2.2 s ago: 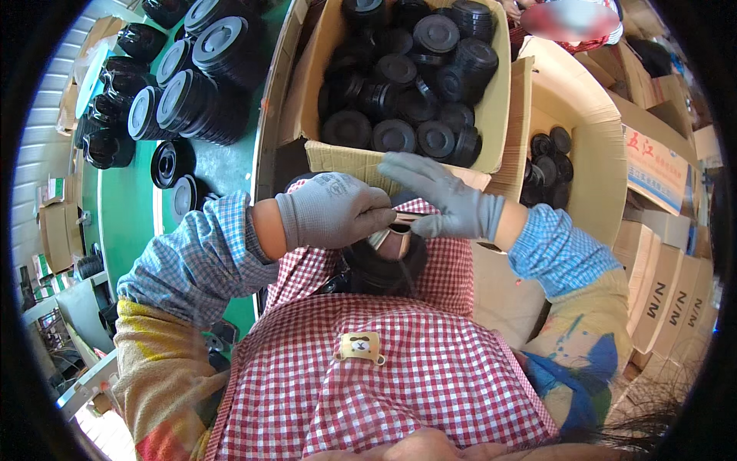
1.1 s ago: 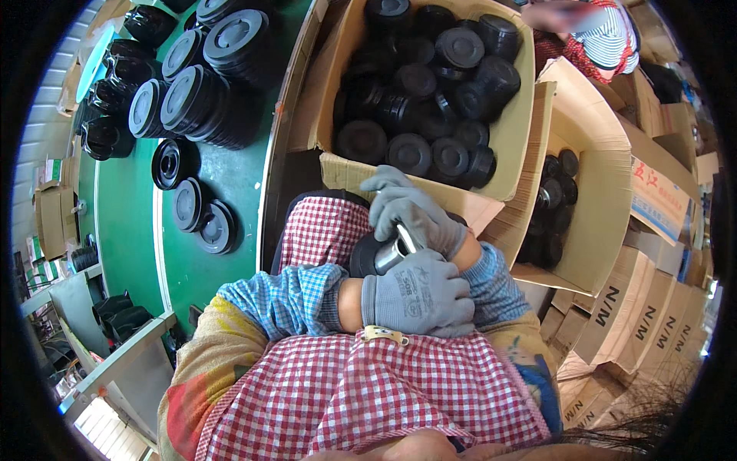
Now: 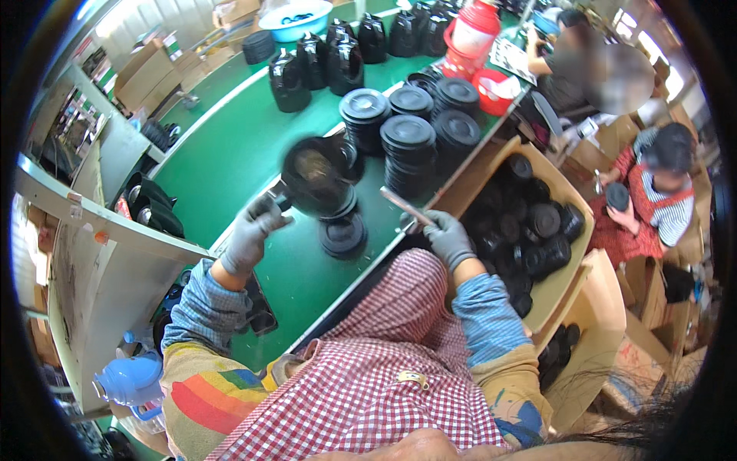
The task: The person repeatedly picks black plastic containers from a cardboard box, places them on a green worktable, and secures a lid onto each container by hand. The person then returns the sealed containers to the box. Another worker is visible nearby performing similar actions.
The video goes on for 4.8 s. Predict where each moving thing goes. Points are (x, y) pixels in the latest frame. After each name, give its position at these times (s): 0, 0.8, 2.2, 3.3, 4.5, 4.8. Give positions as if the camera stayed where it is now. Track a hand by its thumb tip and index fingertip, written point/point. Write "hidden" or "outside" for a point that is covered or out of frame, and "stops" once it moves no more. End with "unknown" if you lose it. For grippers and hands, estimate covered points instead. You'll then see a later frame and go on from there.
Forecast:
metal T-handle wrench: (408, 212) (385, 200) stops
black plastic jug: (317, 177) (315, 84) (329, 78) stops
black plastic jug: (150, 196) (150, 196) (435, 216) (460, 340) stops
round black lid: hidden hidden hidden (518, 286) (547, 294) (530, 297)
left hand: (282, 215)/(283, 210) (313, 109)/(297, 102) (406, 256)/(407, 240) (470, 306)/(474, 304) (318, 198)/(318, 182) (434, 261)/(452, 230)
right hand: (427, 225)/(427, 215) (485, 287)/(484, 278) (517, 326)/(522, 307) (510, 301)/(530, 291) (556, 312)/(570, 292) (558, 316)/(561, 294)

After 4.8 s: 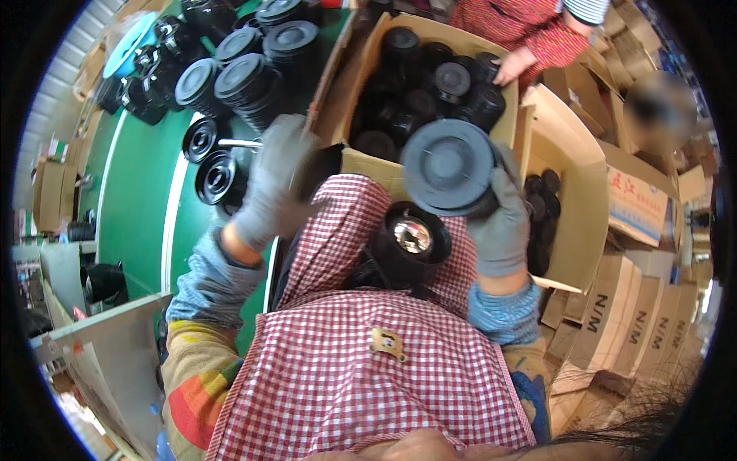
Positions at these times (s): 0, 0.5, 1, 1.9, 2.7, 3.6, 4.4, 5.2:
round black lid: (450, 167) (360, 142) (391, 147) (425, 228) (431, 232) (422, 233) (415, 227) (421, 222)
left hand: (315, 182)/(304, 140) (333, 143)/(343, 128) (362, 154)/(372, 139) (411, 214)/(419, 222) (423, 253)/(426, 235) (411, 211)/(424, 207) (412, 224)/(433, 222) (435, 217)/(446, 214)
right hand: (498, 176)/(493, 147) (412, 256)/(424, 229) (462, 202)/(450, 175) (442, 237)/(427, 238) (442, 227)/(426, 212) (437, 225)/(431, 181) (422, 257)/(400, 210) (424, 258)/(401, 214)

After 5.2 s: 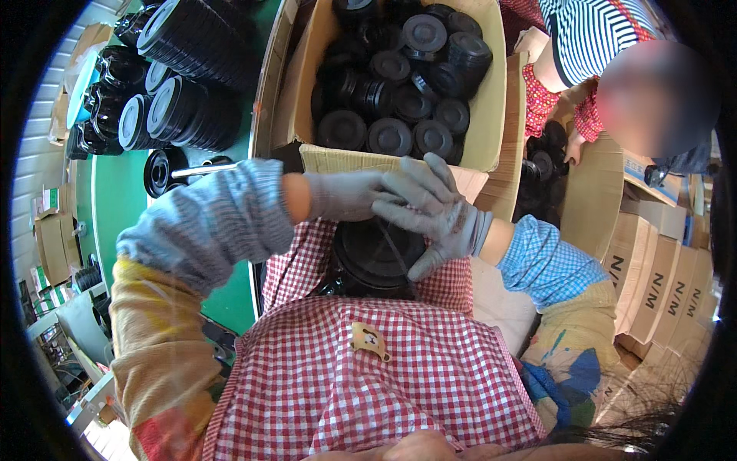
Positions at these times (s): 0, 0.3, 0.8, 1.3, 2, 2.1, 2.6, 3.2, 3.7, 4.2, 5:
black plastic jug: (374, 259) (374, 261) (369, 269) (369, 267) (361, 278) (375, 264) (363, 298) (96, 196) (103, 164) stops
black plastic jug: (116, 318) (116, 318) (116, 318) (116, 318) (116, 318) (116, 318) (116, 318) (116, 318) (116, 318) (107, 308) (257, 255)
round black lid: (379, 244) (378, 245) (371, 253) (370, 251) (369, 259) (377, 248) (388, 295) hidden hidden hidden hidden
left hand: (408, 218)/(423, 208) (398, 210)/(418, 202) (398, 223)/(412, 219) (400, 236)/(409, 224) (406, 217)/(408, 209) (390, 189)/(388, 186) (282, 254)/(301, 273) (103, 208)/(103, 204) (95, 207)/(90, 215) (115, 299)/(106, 304) (273, 269)/(257, 250)
right hand: (392, 280)/(355, 236) (403, 268)/(368, 220) (388, 286)/(345, 261) (382, 294)/(340, 265) (373, 295)/(335, 251) (398, 226)/(385, 171) (394, 283)/(381, 218) (325, 241)/(318, 210) (403, 203)/(397, 184) (417, 202)/(409, 183) (369, 245)/(365, 174)

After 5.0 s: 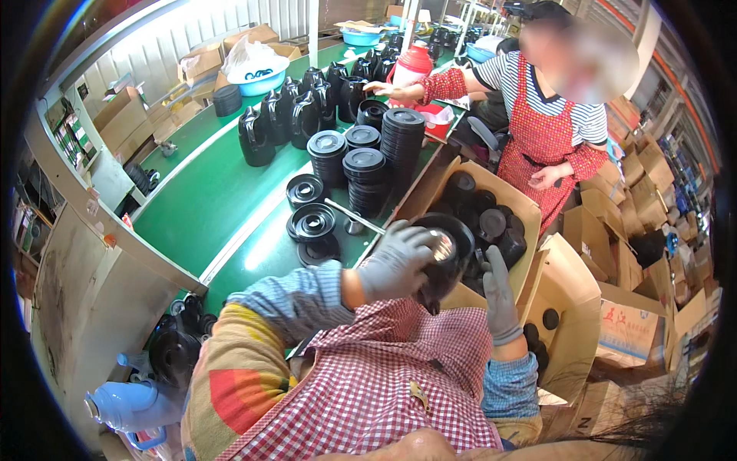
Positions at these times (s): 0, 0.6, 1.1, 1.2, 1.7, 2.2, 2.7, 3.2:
black plastic jug: (439, 256) (445, 326) (435, 328) (435, 328) (443, 320) (448, 319) (448, 319) (451, 328)
round black lid: (312, 222) (312, 222) (312, 222) (312, 222) (307, 223) (302, 223) (479, 266) (458, 321)
left hand: (421, 277)/(430, 258) (396, 321)/(411, 285) (394, 348)/(412, 307) (399, 349)/(415, 309) (366, 191)/(365, 183) (281, 214)/(275, 217) (465, 255)/(478, 233) (463, 297)/(465, 303)
right hand: (484, 280)/(486, 256) (472, 313)/(463, 295) (448, 315)/(450, 300) (441, 327)/(444, 311) (455, 328)/(452, 308) (495, 302)/(492, 291) (504, 275)/(490, 259) (478, 324)/(468, 318)

